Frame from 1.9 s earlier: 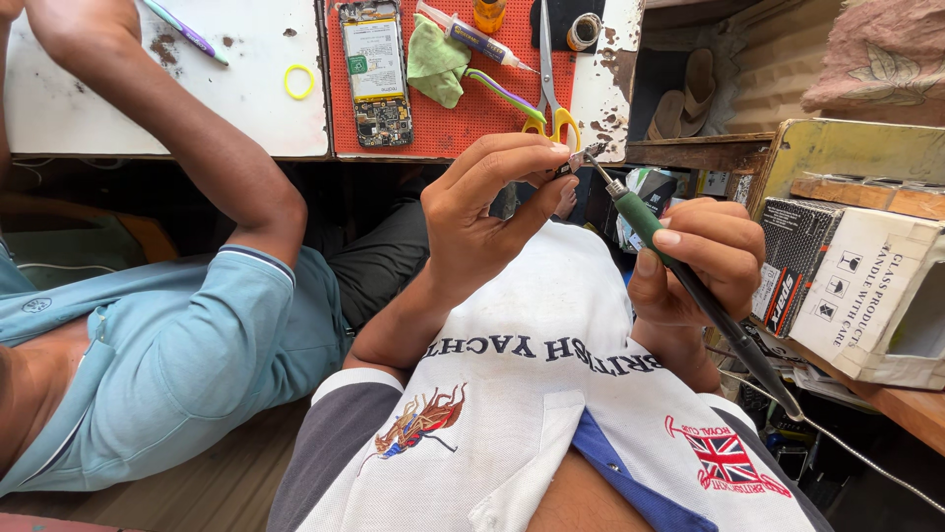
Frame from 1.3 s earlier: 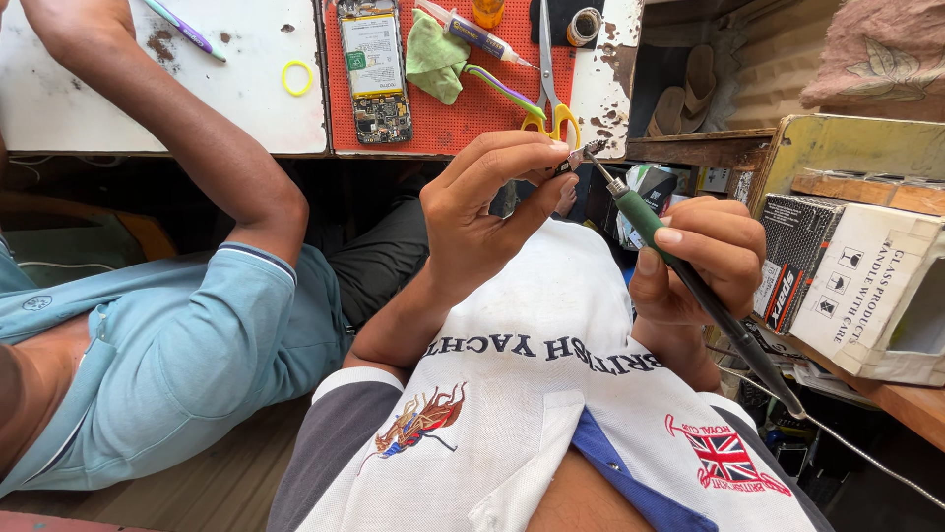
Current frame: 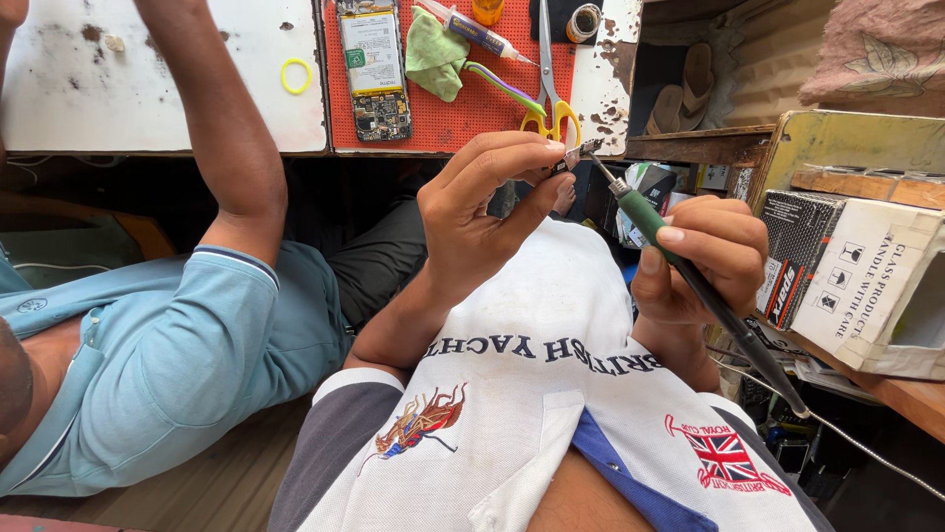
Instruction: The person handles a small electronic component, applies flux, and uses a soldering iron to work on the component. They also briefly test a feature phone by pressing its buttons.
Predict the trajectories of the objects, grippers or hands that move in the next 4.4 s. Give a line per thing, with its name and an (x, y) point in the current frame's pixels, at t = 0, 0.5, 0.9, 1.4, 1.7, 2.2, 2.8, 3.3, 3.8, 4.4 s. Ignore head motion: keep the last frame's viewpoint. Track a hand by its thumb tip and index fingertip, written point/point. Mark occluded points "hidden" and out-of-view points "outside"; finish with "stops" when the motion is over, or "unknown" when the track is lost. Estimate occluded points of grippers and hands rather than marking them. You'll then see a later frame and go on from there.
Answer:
green-handled soldering iron: (687, 267) (685, 269) (682, 273) (684, 272) (679, 274) (678, 275) (744, 262) (794, 232) (776, 317) (566, 508)
small circuit board: (571, 157) (571, 158) (571, 161) (569, 164) (569, 165) (568, 166) (568, 167) (545, 187) (551, 222) (580, 257)
left hand: (569, 183)/(554, 151) (569, 184)/(554, 153) (570, 187)/(555, 156) (567, 189)/(555, 158) (566, 190)/(554, 158) (566, 191)/(554, 160) (563, 192)/(551, 158) (536, 210)/(526, 168) (533, 242)/(533, 201) (566, 253)/(588, 244)
right hand: (645, 249)/(680, 232) (640, 253)/(675, 233) (639, 257)/(674, 237) (639, 254)/(672, 239) (636, 255)/(669, 239) (638, 259)/(670, 240) (723, 254)/(747, 234) (830, 250)/(791, 231) (809, 331)/(767, 306) (565, 490)/(580, 507)

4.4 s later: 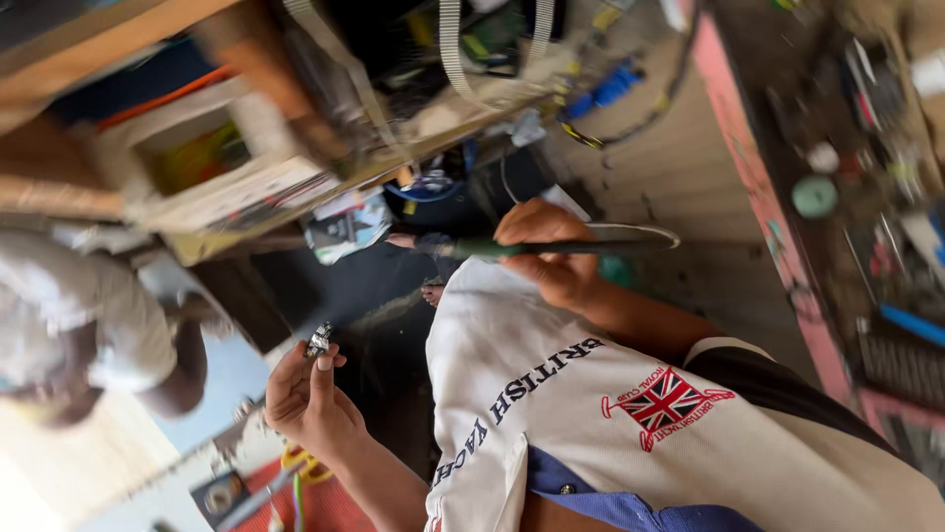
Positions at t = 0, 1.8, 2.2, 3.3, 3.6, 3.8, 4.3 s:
green-handled soldering iron: (524, 248) hidden hidden outside outside outside outside
small circuit board: (319, 341) (426, 161) (427, 160) (414, 180) (407, 177) (402, 181) (453, 178)
left hand: (323, 355)/(301, 346) (428, 176)/(410, 161) (430, 175)/(411, 160) (417, 195)/(397, 178) (411, 194)/(392, 177) (407, 197)/(387, 182) (450, 182)/(445, 159)

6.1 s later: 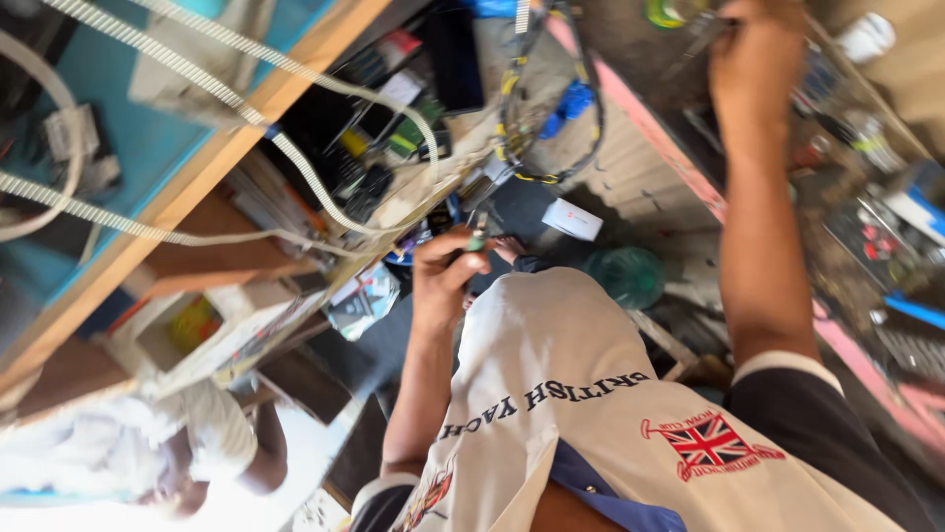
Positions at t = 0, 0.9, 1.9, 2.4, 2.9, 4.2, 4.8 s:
green-handled soldering iron: (477, 241) (494, 234) (495, 240) (500, 243) stops
black tweezers: (697, 49) (609, 193) (612, 195) (597, 187) (584, 167) (618, 222) (617, 228)
left hand: (481, 256)/(484, 240) (506, 254)/(499, 228) (510, 259)/(503, 230) (513, 265)/(506, 234) stops
right hand: (734, 20)/outside (562, 217)/(566, 185) (555, 213)/(571, 185) (568, 207)/(583, 179) (579, 184)/(577, 168) (572, 224)/(600, 208) (570, 237)/(600, 212)

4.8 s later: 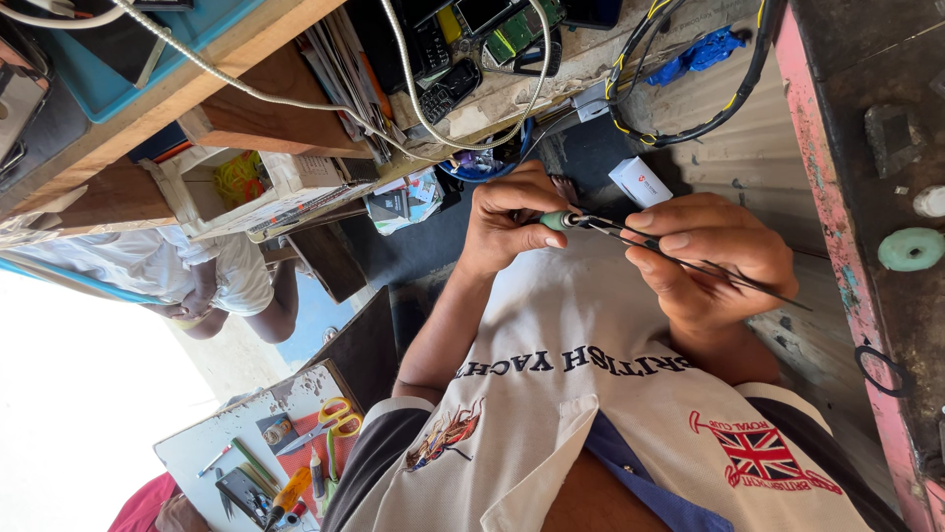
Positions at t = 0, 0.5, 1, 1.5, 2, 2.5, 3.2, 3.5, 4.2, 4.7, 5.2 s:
black tweezers: (694, 263) (691, 287) (688, 287) (688, 288) (686, 291) (684, 299) (687, 286) (664, 285) (681, 281) (692, 206) (683, 198)
right hand: (635, 247)/(681, 233) (626, 260)/(671, 254) (626, 260)/(672, 258) (625, 263)/(671, 259) (628, 266)/(671, 262) (615, 274)/(667, 272) (624, 261)/(669, 259) (616, 257)/(658, 269) (617, 254)/(668, 254) (669, 209)/(695, 190) (659, 208)/(683, 188)

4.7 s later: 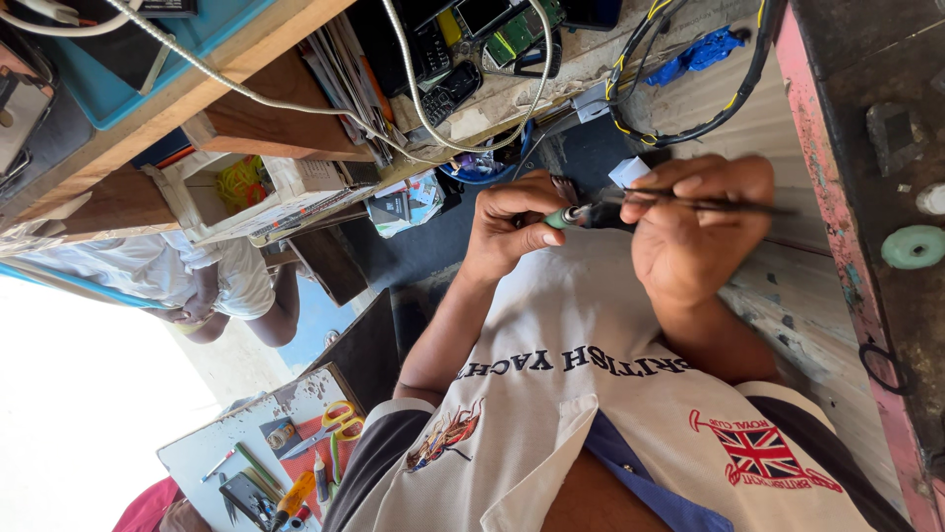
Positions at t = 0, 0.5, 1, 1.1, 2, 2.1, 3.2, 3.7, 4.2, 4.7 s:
green-handled soldering iron: (557, 220) (563, 222) (565, 216) (568, 216) (570, 214) (571, 216) (574, 218) (579, 213) (573, 220) (573, 223)
black tweezers: (691, 202) (681, 195) (711, 188) (701, 201) (705, 199) (703, 201) (702, 198) (708, 188) (698, 216) (711, 188)
left hand: (559, 244)/(568, 219) (560, 244)/(577, 225) (563, 231)/(583, 219) (564, 232)/(583, 218) (566, 230)/(584, 217) (568, 232)/(584, 220) (568, 233)/(587, 227) (572, 229)/(592, 227) (563, 233)/(585, 233) (563, 235)/(586, 239)
right hand: (668, 206)/(693, 186) (658, 205)/(682, 185) (690, 191)/(711, 172) (664, 201)/(696, 182) (664, 195)/(701, 181) (661, 195)/(696, 187) (662, 189)/(698, 184) (687, 175)/(728, 168) (653, 200)/(695, 192) (681, 186)/(709, 172)

